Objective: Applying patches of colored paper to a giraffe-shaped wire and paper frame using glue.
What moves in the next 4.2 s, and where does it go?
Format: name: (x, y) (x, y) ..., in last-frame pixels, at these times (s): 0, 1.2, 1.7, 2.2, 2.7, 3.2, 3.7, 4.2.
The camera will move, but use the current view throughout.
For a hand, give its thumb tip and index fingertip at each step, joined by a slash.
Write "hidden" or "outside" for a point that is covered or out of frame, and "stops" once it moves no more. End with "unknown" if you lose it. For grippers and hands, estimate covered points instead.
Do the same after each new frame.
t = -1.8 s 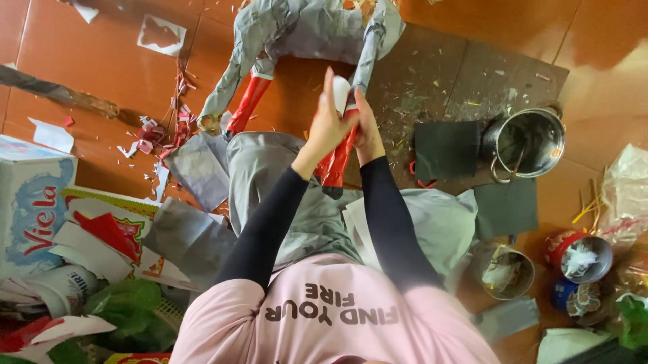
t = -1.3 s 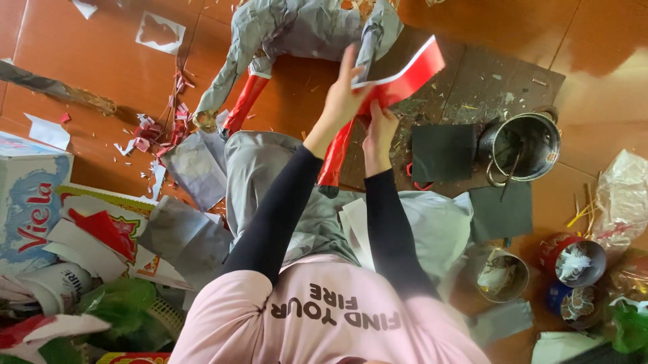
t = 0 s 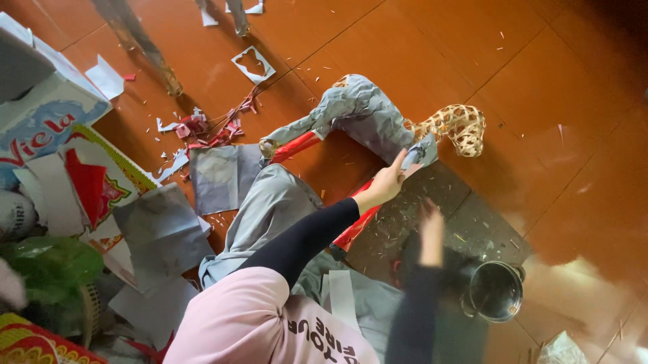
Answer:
giraffe-shaped frame covered in paper: (373, 123) (372, 127) (385, 132) (389, 131) (393, 140) (389, 133) (390, 134) (398, 140)
red paper strip with white backing: (409, 169) (401, 172) (407, 180) (412, 178) (407, 198) (404, 191) (400, 189) hidden
thin glue brush: hidden (480, 290) (421, 223) (501, 286) (526, 356) hidden hidden hidden
left hand: (402, 175)/(405, 148) (401, 165)/(408, 162) (404, 184)/(416, 171) (404, 185)/(422, 167) (423, 184)/(423, 173) (407, 198)/(401, 180) (393, 208)/(389, 172) (254, 171)/(257, 166)
right hand: (420, 204)/(425, 198) (461, 315)/(456, 310) (412, 241)/(420, 228) (479, 293)/(478, 282) (401, 211)/(395, 208) (407, 202)/(405, 207) (411, 184)/(402, 183) (428, 187)/(419, 176)

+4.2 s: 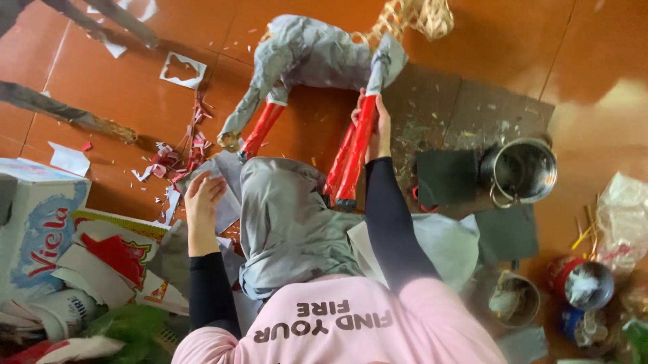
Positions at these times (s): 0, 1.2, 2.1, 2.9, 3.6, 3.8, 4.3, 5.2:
giraffe-shaped frame covered in paper: (329, 61) (345, 62) (339, 94) (339, 94) (339, 94) (339, 94) (368, 39) (339, 52)
black paper sheet: (446, 177) (446, 177) (461, 162) (394, 172) (370, 177) (358, 173) (342, 175) (341, 174)
left hand: (207, 177)/(209, 170) (317, 141)/(325, 132) (331, 158)/(336, 155) (361, 176)/(363, 153) (355, 170)/(356, 161) (338, 161)/(342, 155) (327, 162)/(335, 155) (318, 165)/(326, 165)
right hand: (380, 95)/(368, 88) (444, 168)/(450, 160) (425, 177)/(441, 171) (415, 174)/(409, 173) (391, 162)/(408, 144) (373, 173)/(385, 146) (342, 129)/(344, 117) (359, 171)/(355, 162)

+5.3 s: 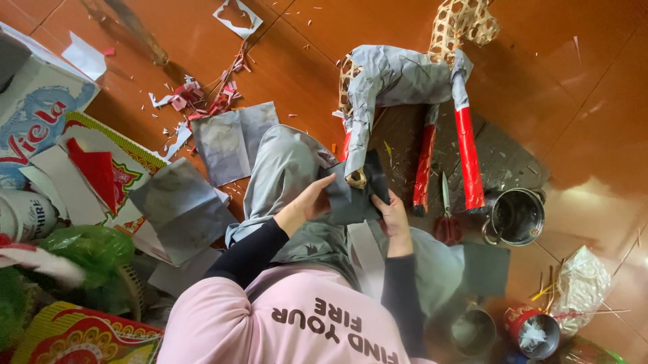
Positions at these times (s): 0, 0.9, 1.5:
black paper sheet: (353, 192) (348, 190) (349, 170)
left hand: (335, 174)/(347, 181) (329, 169)/(338, 170) (350, 183)/(354, 172)
right hand: (373, 195)/(371, 185) (358, 224)/(372, 183) (371, 174)/(377, 175)

